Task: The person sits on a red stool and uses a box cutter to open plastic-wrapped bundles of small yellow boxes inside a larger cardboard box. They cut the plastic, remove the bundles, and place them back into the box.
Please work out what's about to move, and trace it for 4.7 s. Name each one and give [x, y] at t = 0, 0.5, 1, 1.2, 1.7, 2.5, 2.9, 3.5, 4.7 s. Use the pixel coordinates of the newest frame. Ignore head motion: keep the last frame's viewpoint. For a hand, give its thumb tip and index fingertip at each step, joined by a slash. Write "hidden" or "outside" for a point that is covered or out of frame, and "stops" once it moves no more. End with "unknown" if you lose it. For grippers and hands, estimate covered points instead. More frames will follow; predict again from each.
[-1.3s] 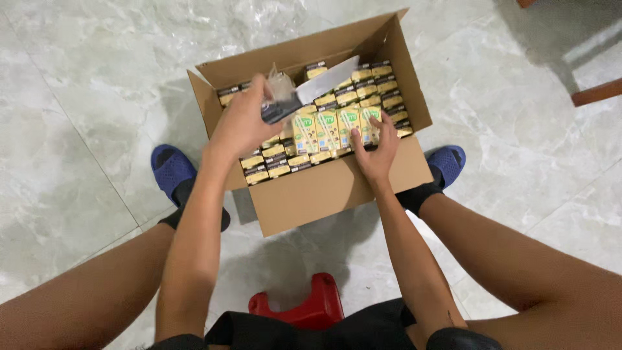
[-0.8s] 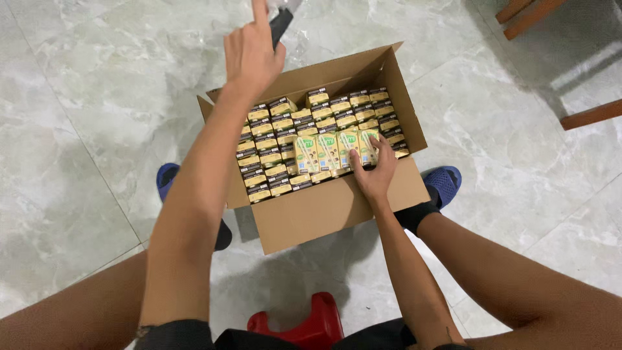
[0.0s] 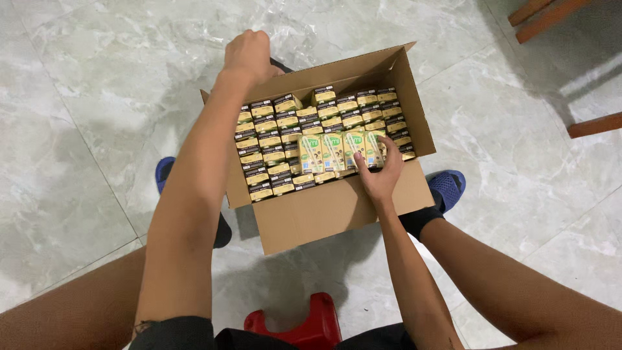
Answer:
black-handled knife: [279, 66] [308, 28] [332, 123] [327, 117] [327, 117] [327, 117] [332, 117] [308, 138] [330, 160]
plastic-wrapped bundle of yellow cartons: [342, 152] [342, 152] [342, 152] [342, 152] [342, 152] [342, 152] [347, 158] [357, 134] [350, 140]
small yellow carton with green logo: [310, 155] [310, 155] [310, 155] [310, 155] [310, 155] [310, 155] [315, 164] [328, 123] [320, 128]
small yellow carton with dark top: [324, 95] [324, 95] [324, 95] [326, 94] [323, 99] [307, 103] stops
small yellow carton with dark top: [286, 104] [286, 104] [286, 104] [290, 101] [299, 102] [284, 108] stops
left hand: [282, 74]/[260, 57] [294, 53]/[279, 47] [311, 115]/[306, 120] [293, 108]/[286, 107] [287, 109]/[284, 110] [301, 131]/[308, 114] [313, 135]/[309, 116] [295, 162]/[291, 161] [318, 189]/[317, 153]
right hand: [356, 155]/[380, 138] [359, 153]/[380, 139] [349, 119]/[354, 115] [329, 96]/[339, 91] [313, 100]/[328, 96] [333, 169]/[332, 130] [334, 179]/[331, 138] [331, 150]/[354, 109] [327, 157]/[343, 110]

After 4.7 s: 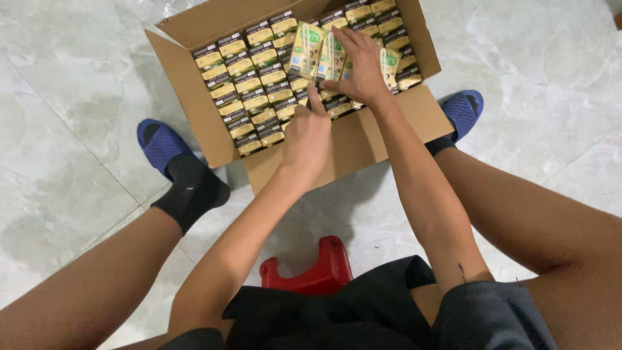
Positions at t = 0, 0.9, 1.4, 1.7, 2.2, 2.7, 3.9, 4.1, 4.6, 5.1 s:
black-handled knife: [316, 86] [307, 100] [260, 58] [240, 26] stops
plastic-wrapped bundle of yellow cartons: [344, 60] [341, 61] [338, 71] [330, 86] [333, 93] [333, 97] [325, 85] [319, 91] [320, 91] [319, 85]
small yellow carton with green logo: [305, 51] [303, 52] [298, 64] [293, 87] [295, 88] [296, 88] [300, 67] [292, 66] [285, 63] [264, 54]
left hand: [312, 125]/[305, 82] [297, 143]/[293, 100] [261, 92]/[243, 67] [288, 63]/[281, 71] [302, 56]/[292, 65] [295, 50]/[298, 66] [284, 46]/[306, 59] [291, 46]/[301, 56] [264, 35]/[287, 40] [226, 40]/[267, 35]
right hand: [320, 86]/[331, 22] [318, 82]/[331, 21] [313, 99]/[328, 40] [310, 114]/[315, 57] [305, 40]/[319, 73] [308, 43]/[316, 68] [318, 33]/[318, 66] [306, 50]/[310, 70] [316, 56]/[317, 70] [343, 41]/[347, 57]

